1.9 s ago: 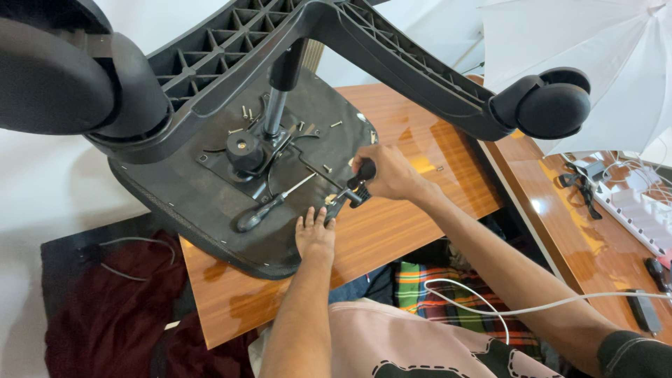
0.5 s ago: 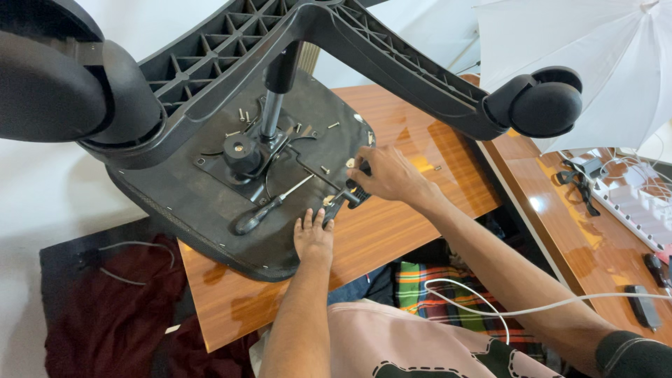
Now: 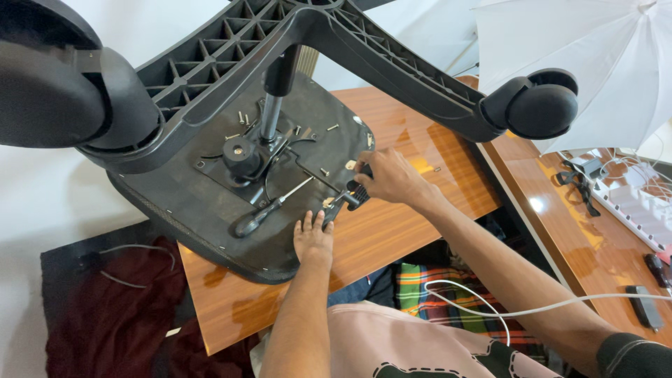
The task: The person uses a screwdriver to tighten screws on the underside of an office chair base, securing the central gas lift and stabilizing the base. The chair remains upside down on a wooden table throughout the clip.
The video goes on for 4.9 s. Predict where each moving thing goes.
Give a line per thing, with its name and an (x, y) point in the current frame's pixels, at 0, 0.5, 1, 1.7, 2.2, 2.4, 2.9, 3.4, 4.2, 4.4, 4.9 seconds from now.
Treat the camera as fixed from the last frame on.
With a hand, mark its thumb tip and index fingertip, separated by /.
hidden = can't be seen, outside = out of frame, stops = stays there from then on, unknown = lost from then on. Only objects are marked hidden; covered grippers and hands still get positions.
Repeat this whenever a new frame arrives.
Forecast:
right hand: (359, 179)/(361, 172) (369, 188)/(360, 172) (349, 166)/(361, 170) (367, 183)/(355, 166) (365, 181)/(361, 167) (367, 182)/(360, 162) (354, 174)/(360, 169) (354, 169)/(369, 170) (361, 173)/(361, 168) (364, 181)/(357, 167) (366, 183)/(359, 172)

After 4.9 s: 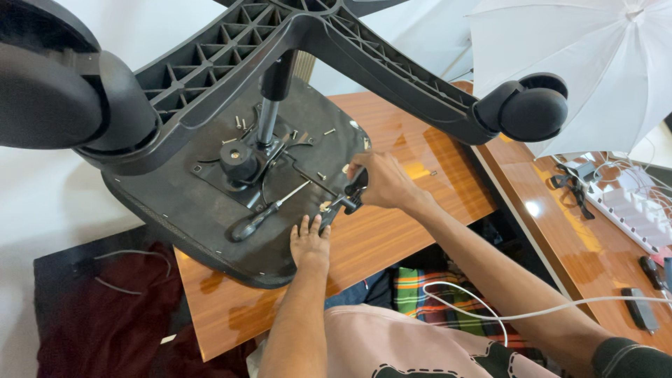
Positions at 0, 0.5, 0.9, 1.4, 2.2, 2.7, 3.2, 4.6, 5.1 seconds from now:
right hand: (362, 187)/(356, 176) (363, 186)/(354, 172) (359, 159)/(360, 159) (354, 172)/(354, 163) (359, 180)/(352, 164) (361, 178)/(353, 163) (360, 176)/(354, 159) (354, 178)/(361, 165) (349, 179)/(352, 159)

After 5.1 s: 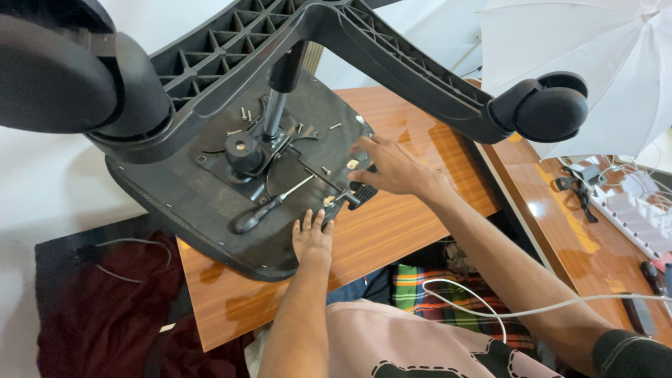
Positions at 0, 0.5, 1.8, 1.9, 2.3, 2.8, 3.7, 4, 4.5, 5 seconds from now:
right hand: (352, 174)/(356, 153) (363, 178)/(358, 168) (359, 173)/(357, 148) (361, 177)/(356, 157) (363, 184)/(357, 160) (362, 171)/(357, 150) (354, 163)/(368, 156) (358, 168)/(363, 155) (360, 171)/(367, 162) (359, 162)/(362, 150)

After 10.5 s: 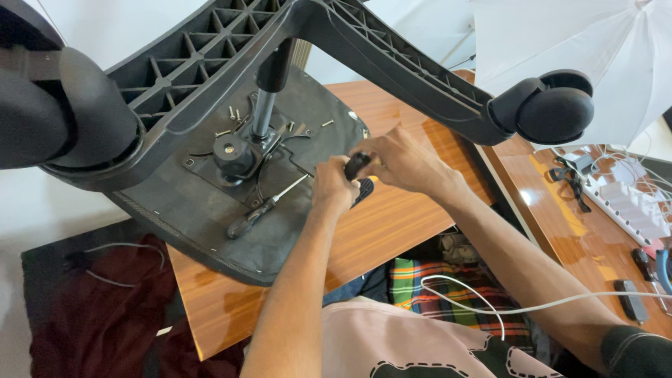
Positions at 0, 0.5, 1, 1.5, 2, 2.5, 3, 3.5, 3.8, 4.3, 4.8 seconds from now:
black-handled screwdriver: (353, 168) (356, 175) (360, 170) (355, 173) (352, 173) (359, 175) (355, 172) (353, 171) (351, 170) (356, 177) (360, 185)
left hand: (359, 182)/(354, 170) (357, 183)/(354, 166) (358, 179)/(358, 170) (359, 179)/(351, 162) (358, 183)/(360, 167) (359, 185)/(355, 170) (355, 182)/(353, 171) (355, 180)/(357, 165) (358, 181)/(351, 163) (359, 187)/(355, 173) (335, 206)/(337, 190)
right hand: (361, 168)/(354, 153) (359, 173)/(365, 147) (370, 173)/(353, 153) (362, 168)/(370, 160) (359, 178)/(363, 150) (353, 172)/(363, 146) (365, 177)/(348, 155) (362, 176)/(348, 155) (360, 184)/(349, 149) (353, 189)/(342, 166) (358, 174)/(356, 163)

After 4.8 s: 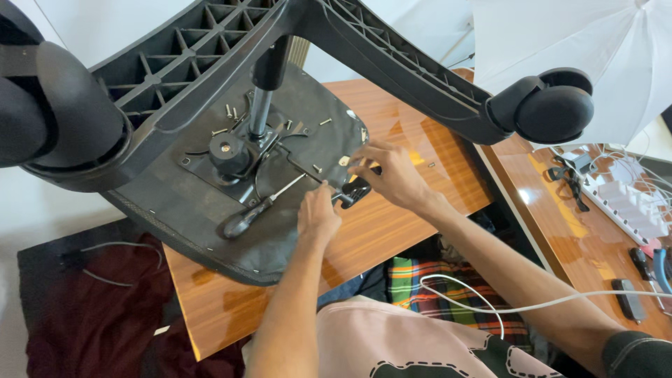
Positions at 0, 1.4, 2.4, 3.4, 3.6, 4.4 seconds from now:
black-handled screwdriver: (357, 184) (351, 176) (348, 173) (348, 179) stops
left hand: (332, 205)/(335, 189) (309, 258)/(305, 234) (290, 281)/(283, 255) (288, 259)/(291, 260) stops
right hand: (355, 172)/(353, 162) (357, 181)/(354, 164) (345, 178)/(357, 163) (348, 185)/(342, 161) (351, 182)/(361, 168) (349, 178)/(347, 160)

